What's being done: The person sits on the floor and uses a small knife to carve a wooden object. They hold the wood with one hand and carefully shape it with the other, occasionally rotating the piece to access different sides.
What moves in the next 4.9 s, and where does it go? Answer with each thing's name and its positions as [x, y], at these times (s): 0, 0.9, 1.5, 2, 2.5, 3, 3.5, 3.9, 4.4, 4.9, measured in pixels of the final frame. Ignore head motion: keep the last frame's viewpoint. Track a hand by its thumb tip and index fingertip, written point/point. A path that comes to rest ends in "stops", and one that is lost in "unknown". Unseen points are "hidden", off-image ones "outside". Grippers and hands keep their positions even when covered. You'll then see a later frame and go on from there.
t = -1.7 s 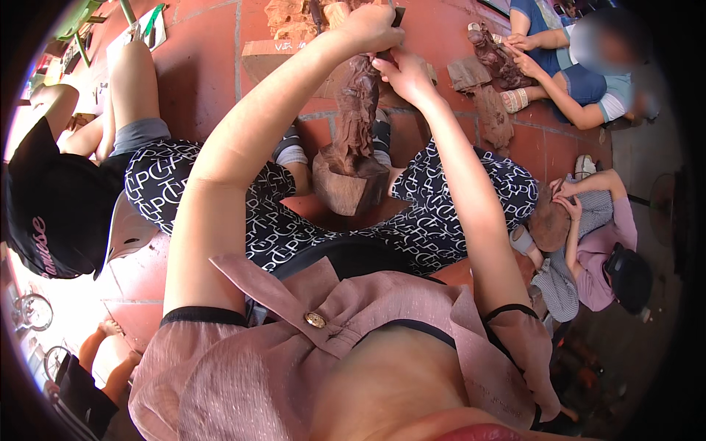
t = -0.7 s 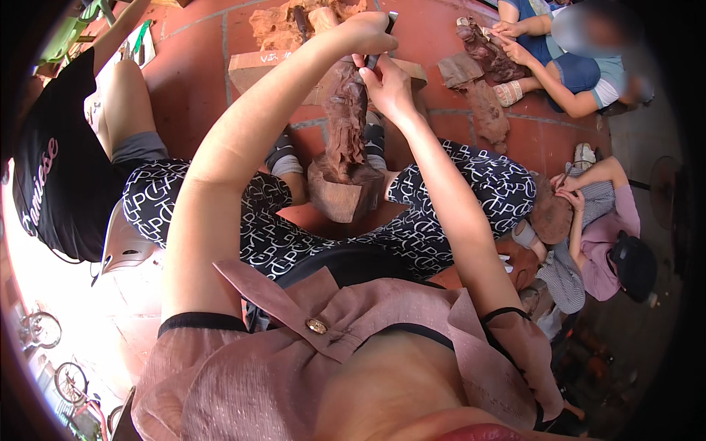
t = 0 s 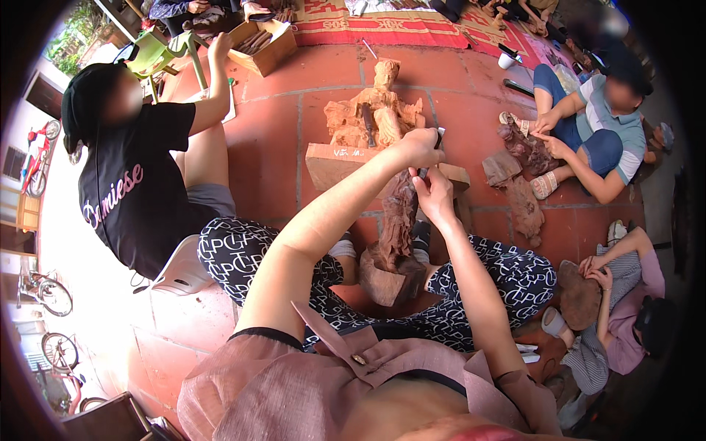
flat metal carving knife: [434, 150] [434, 145] [434, 144] [431, 144] [427, 143] [430, 148] [436, 144] [465, 171] [465, 175] [455, 184]
left hand: [439, 157]/[431, 149] [441, 150]/[434, 142] [439, 147]/[433, 141] [438, 146]/[431, 142] [435, 146]/[427, 141] [436, 148]/[429, 140] [438, 151]/[430, 139] [377, 180]/[369, 177] [418, 201]/[380, 177] [377, 204]/[375, 202]
right hand: [417, 178]/[420, 173] [417, 171]/[421, 164] [414, 172]/[417, 166] [413, 172]/[418, 167] [411, 173]/[413, 167] [413, 173]/[416, 166] [416, 172]/[419, 163] [442, 174]/[443, 175] [444, 179]/[444, 179] [438, 184]/[440, 188]

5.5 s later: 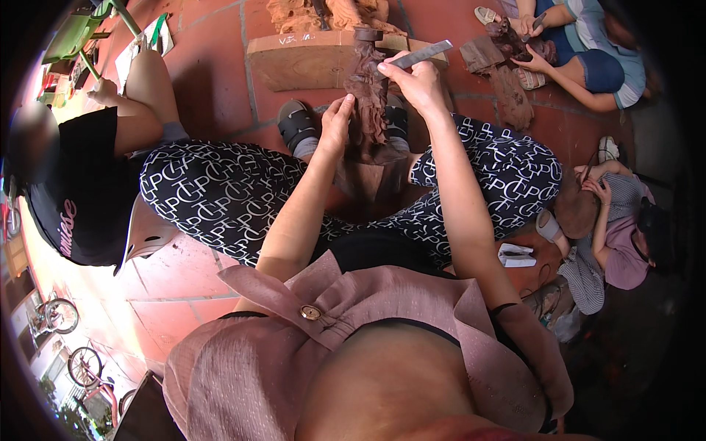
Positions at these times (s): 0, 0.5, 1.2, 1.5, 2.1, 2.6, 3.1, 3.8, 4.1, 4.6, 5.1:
flat metal carving knife: [417, 56] [416, 55] [395, 55] [402, 58] [442, 72] [422, 76] [417, 54] [392, 62] [391, 66] [388, 61] [418, 55]
right hand: [384, 66]/[388, 69] [385, 60]/[388, 66] [376, 62]/[383, 63] [378, 63]/[382, 67] [409, 71]/[409, 75] [394, 87]/[395, 80] [392, 80]/[392, 71] [381, 79]/[387, 74] [380, 86]/[391, 86] [379, 84]/[396, 85] [392, 78]/[391, 70]

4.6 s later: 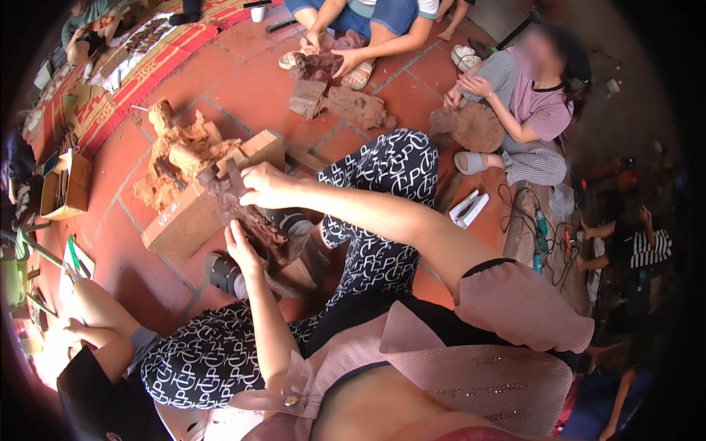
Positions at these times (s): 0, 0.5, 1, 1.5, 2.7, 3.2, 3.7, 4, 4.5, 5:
flat metal carving knife: [236, 181] [252, 156] [255, 159] [253, 158] [247, 184] [248, 156] [244, 144] [248, 147] [246, 152] [254, 147]
right hand: [244, 203]/[256, 193] [249, 190]/[245, 183] [254, 192]/[249, 186] [252, 194]/[250, 187] [246, 200]/[248, 194] [248, 187]/[243, 179] [243, 180]/[239, 178] [248, 185]/[243, 180] [247, 190]/[245, 183] [250, 175]/[249, 172]

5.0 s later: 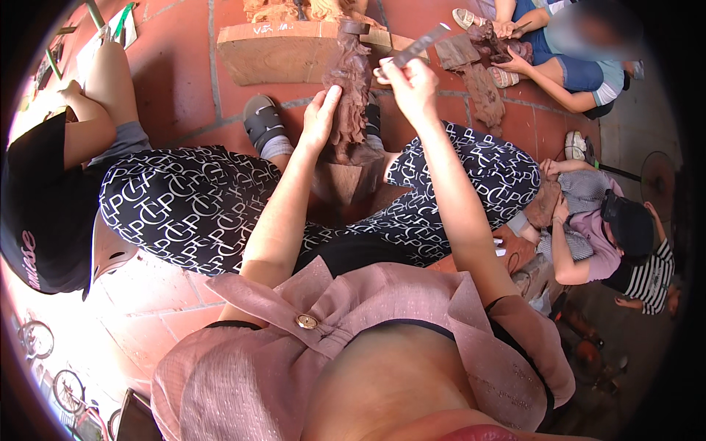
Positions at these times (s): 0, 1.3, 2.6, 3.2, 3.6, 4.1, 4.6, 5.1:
flat metal carving knife: [415, 49] [347, 28] [351, 26] [373, 25] [323, 35] [417, 33] [389, 48] [392, 49]
right hand: [388, 65]/[388, 62] [357, 49]/[373, 51] [358, 56]/[367, 52] [364, 58]/[381, 58] [352, 58]/[355, 54] [382, 52]/[385, 57] [361, 62]/[361, 55] [359, 62]/[364, 57]

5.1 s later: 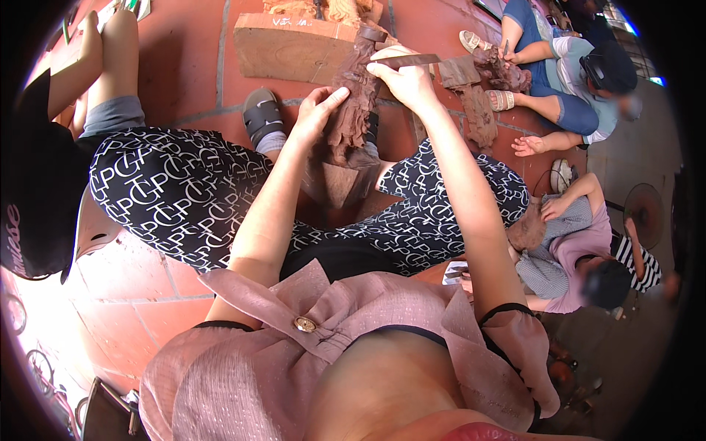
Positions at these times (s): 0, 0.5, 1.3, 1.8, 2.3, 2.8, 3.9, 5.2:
dark brown carved wooden statue: [351, 119] [351, 119] [352, 118] [350, 120] [345, 123] [357, 122] [354, 97] [354, 97]
flat metal carving knife: [404, 61] [406, 72] [415, 78] [400, 75] [387, 75] [337, 130] [378, 134] [345, 140]
left hand: [347, 91]/[336, 93] [347, 91]/[335, 93] [347, 89]/[335, 90] [347, 91]/[334, 94] [340, 91]/[331, 94] [339, 95]/[329, 97] [362, 104]/[359, 104] [347, 152]/[340, 130]
right hand: [370, 68]/[375, 64] [369, 71]/[376, 69] [375, 69]/[380, 68] [368, 62]/[371, 62] [366, 68]/[368, 67] [369, 100]/[373, 92] [383, 145]/[377, 131] [353, 123]/[350, 131]

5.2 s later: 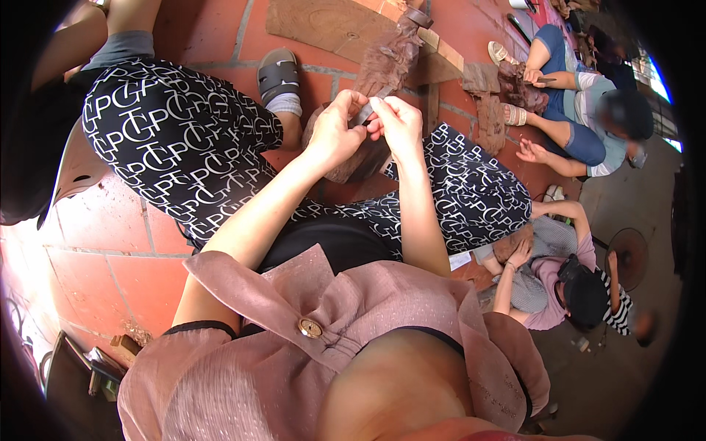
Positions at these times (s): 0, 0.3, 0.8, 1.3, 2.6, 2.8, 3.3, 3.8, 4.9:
flat metal carving knife: [363, 115] [367, 92] [360, 90] [373, 84] [359, 89] [360, 87] [367, 87] [365, 88] [369, 100]
left hand: [363, 127]/[360, 104] [363, 104]/[362, 85] [360, 97]/[367, 80] [360, 96]/[369, 79] [354, 99]/[362, 83] [357, 99]/[367, 83] [350, 100]/[366, 84] [349, 105]/[366, 85] [348, 107]/[369, 94]
right hand: [375, 99]/[370, 107] [373, 86]/[368, 94] [372, 84]/[368, 92] [366, 87]/[363, 97] [360, 93]/[357, 104] [362, 90]/[357, 102] [365, 90]/[359, 99] [362, 93]/[358, 104] [364, 101]/[356, 109]

